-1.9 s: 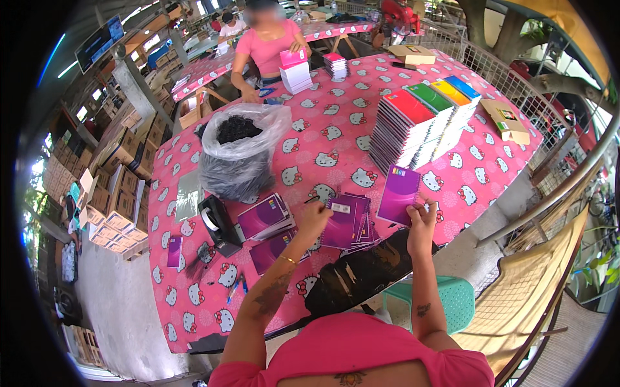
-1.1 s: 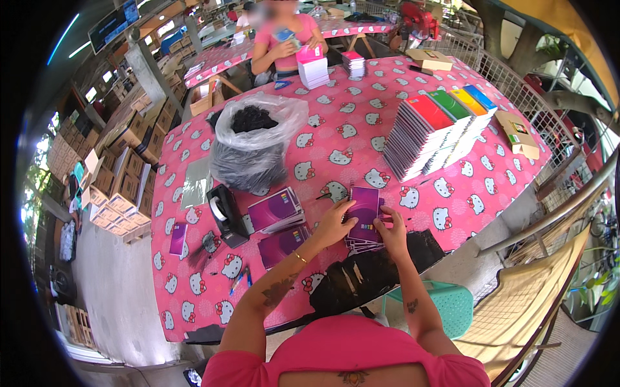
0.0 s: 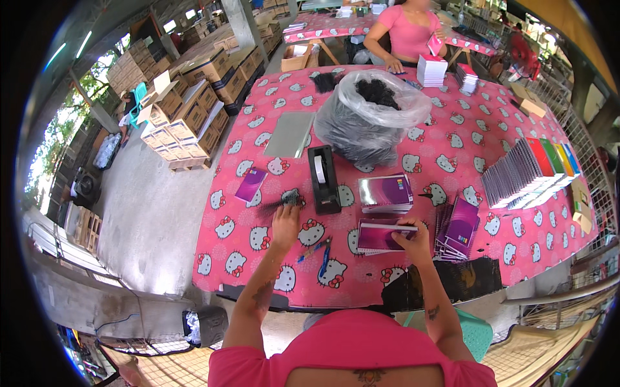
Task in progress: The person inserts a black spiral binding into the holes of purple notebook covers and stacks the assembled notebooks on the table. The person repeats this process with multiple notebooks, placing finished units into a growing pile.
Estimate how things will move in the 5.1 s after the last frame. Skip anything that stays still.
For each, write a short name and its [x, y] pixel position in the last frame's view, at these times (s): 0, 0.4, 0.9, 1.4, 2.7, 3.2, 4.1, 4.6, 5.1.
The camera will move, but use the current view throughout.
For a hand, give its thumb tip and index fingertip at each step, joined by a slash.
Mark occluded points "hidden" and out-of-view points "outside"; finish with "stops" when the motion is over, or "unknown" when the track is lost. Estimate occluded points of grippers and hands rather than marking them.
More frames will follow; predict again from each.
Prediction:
purple spiral notebook: [386, 231] [385, 231] [387, 230] [387, 232] [394, 233] [391, 231] [388, 230] [395, 231] [400, 232]
black spiral coil: hidden [335, 219] [352, 218] [365, 220] hidden [394, 225] [388, 226] hidden hidden
left hand: [295, 214]/[298, 206] [332, 223]/[333, 214] [354, 224]/[353, 217] [366, 226]/[367, 211] [393, 221]/[381, 179] [391, 233]/[390, 206] [399, 255]/[399, 224] [399, 234]/[401, 226] [401, 235]/[404, 226]
right hand: [393, 236]/[398, 224] [392, 237]/[392, 226] [393, 236]/[392, 225] [394, 236]/[391, 227] [388, 236]/[388, 223] [387, 235]/[387, 220] [389, 239]/[389, 224] [398, 238]/[401, 224] [413, 234]/[412, 227]

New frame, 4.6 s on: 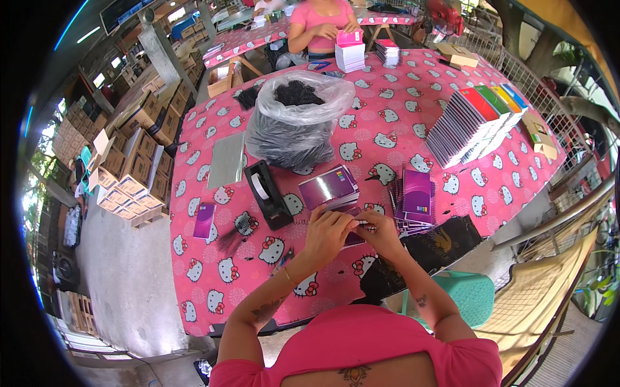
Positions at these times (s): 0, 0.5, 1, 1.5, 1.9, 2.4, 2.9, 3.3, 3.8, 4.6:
purple spiral notebook: [349, 224] [353, 224] [357, 214] [419, 197] stops
black spiral coil: hidden hidden hidden hidden hidden hidden hidden [241, 229] [301, 226] [311, 222]
left hand: [354, 226]/[353, 218] [356, 226]/[356, 217] [353, 218]/[355, 207] [340, 244]/[345, 233] [332, 230]/[334, 219] [337, 229]/[339, 216] [255, 237]/[250, 234] [264, 234]/[260, 227] [304, 232]/[302, 226] [309, 226]/[306, 212]
right hand: [355, 229]/[354, 215] [368, 222]/[365, 215] [368, 213]/[372, 204] [426, 201]/[442, 176] [437, 297]/[419, 247] [354, 239]/[353, 207] [347, 233]/[344, 219] stops

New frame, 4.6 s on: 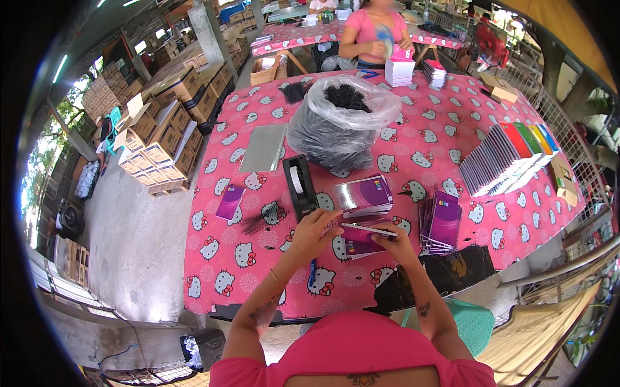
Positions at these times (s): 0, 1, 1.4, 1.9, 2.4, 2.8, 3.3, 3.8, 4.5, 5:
black spiral coil: [342, 223] [368, 227] [379, 228] [380, 228] hidden hidden hidden hidden [361, 221] hidden
left hand: [339, 227]/[339, 213] [367, 243]/[357, 207] [381, 253]/[368, 214] [387, 245]/[376, 209] [374, 242]/[371, 218] [372, 232]/[371, 224] [370, 232]/[370, 223] [371, 231]/[370, 223] [382, 257]/[376, 225] [379, 235]/[381, 224]

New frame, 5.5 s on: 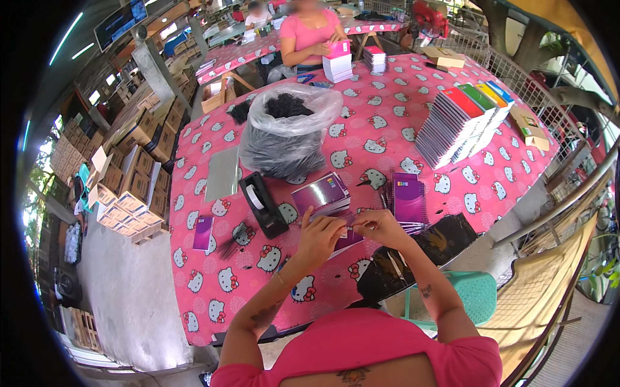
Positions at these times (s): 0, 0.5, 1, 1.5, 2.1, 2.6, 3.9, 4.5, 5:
purple spiral notebook: [347, 229] [373, 207] [397, 207] [416, 237] hidden hidden hidden hidden hidden
stack of bound purple notebooks: [405, 205] [405, 205] [401, 207] [420, 228] [448, 253] [460, 257] [407, 199] [412, 196] [412, 196]
left hand: [343, 231]/[343, 223] [360, 214]/[365, 204] [391, 197]/[384, 195] [401, 194]/[417, 204] [445, 218]/[458, 233] [472, 274]/[478, 235] [405, 200]/[400, 197] [382, 235]/[370, 215] [344, 252]/[342, 234]
right hand: [357, 229]/[354, 223] [403, 204]/[402, 194] [414, 191]/[412, 199] [421, 235]/[443, 207] [430, 275]/[478, 257] [425, 274]/[472, 259] [411, 176]/[407, 187] [425, 181]/[427, 172] [361, 217]/[359, 212]

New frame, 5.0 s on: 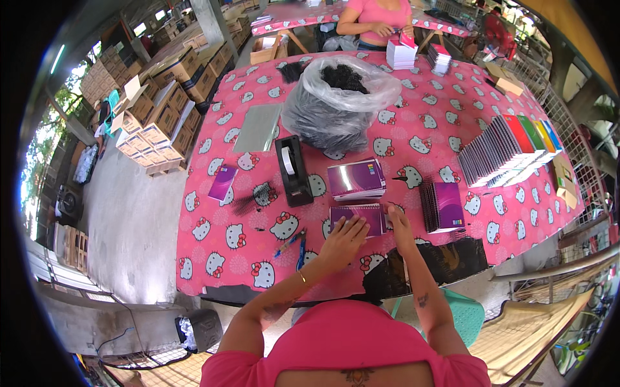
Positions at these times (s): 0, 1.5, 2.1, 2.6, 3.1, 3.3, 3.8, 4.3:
stack of unbound purple notebooks: [356, 221] [339, 227] [338, 227] [340, 228] [338, 229] [333, 224] [362, 262] [361, 260]
left hand: [361, 242]/[365, 223] [324, 227]/[322, 225] [323, 228]/[321, 225] [325, 230]/[325, 229] [324, 229]/[322, 226] [324, 226]/[319, 205] [375, 281]/[393, 249] [350, 279]/[336, 244]
right hand: [387, 211]/[386, 206] [372, 240]/[375, 227] [378, 237]/[382, 230] [372, 237]/[377, 226] [374, 240]/[375, 229] [374, 241]/[377, 227] [378, 280]/[385, 240] [372, 274]/[380, 242]

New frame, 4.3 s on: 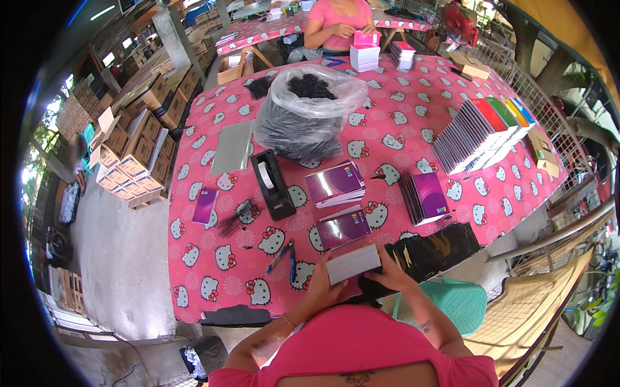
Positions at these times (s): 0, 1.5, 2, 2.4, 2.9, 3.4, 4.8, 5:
stack of unbound purple notebooks: [353, 262] [343, 230] stops
black spiral coil: hidden hidden [245, 221] [305, 220] [317, 212] [329, 206] hidden hidden
left hand: [345, 282]/[326, 250] [248, 220]/[243, 215] [251, 225]/[247, 217] [308, 229]/[305, 220] [316, 217]/[313, 207] [334, 226]/[321, 202] [345, 229]/[334, 192] [351, 229]/[343, 194]
right hand: [366, 274]/[369, 241] [356, 220]/[364, 205] [355, 218]/[354, 205] [353, 219]/[350, 210] [353, 221]/[350, 211] [353, 218]/[353, 210] [351, 222]/[351, 207] [351, 222]/[353, 203]

